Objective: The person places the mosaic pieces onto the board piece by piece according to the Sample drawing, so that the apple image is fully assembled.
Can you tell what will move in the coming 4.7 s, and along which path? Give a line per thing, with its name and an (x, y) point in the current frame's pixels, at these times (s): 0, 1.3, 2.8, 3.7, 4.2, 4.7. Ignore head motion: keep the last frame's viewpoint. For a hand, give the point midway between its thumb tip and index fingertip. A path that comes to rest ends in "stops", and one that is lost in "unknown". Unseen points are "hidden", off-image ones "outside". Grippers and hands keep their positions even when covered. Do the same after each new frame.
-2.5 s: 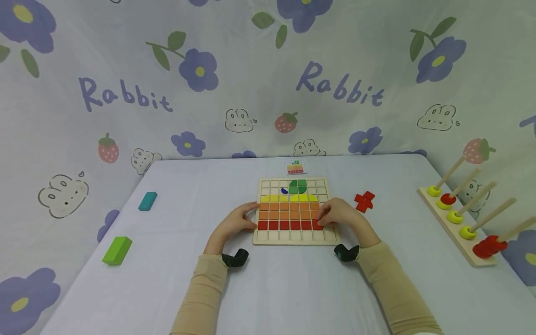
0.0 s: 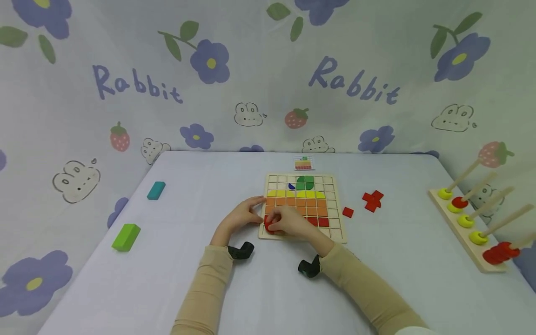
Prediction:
red square mosaic tile: (348, 212) (348, 213) (280, 230) stops
right hand: (264, 228) (342, 206) (275, 232) (354, 201) (368, 211) (367, 212)

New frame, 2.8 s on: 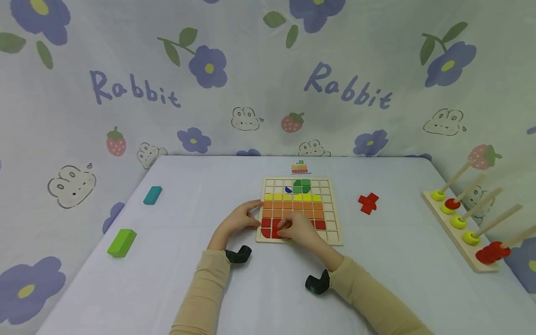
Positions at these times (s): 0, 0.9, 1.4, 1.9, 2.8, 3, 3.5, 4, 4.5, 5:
red square mosaic tile: (367, 208) (367, 208) (366, 208) (366, 209) (323, 209) (302, 219) (288, 233) stops
right hand: (273, 234) (350, 203) (363, 212) (363, 213) (320, 207) (301, 216) (284, 234) (313, 210) (361, 200) (350, 200)

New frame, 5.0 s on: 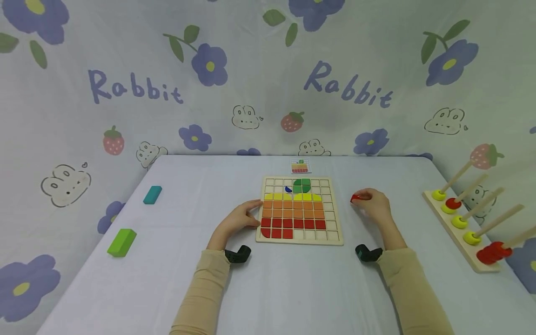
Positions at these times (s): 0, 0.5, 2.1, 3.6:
red square mosaic tile: (356, 197) (302, 227) (298, 234) (298, 234)
red square mosaic tile: (373, 197) (373, 197) (362, 192) (310, 234)
right hand: (350, 200) (301, 224) (357, 194) (370, 202)

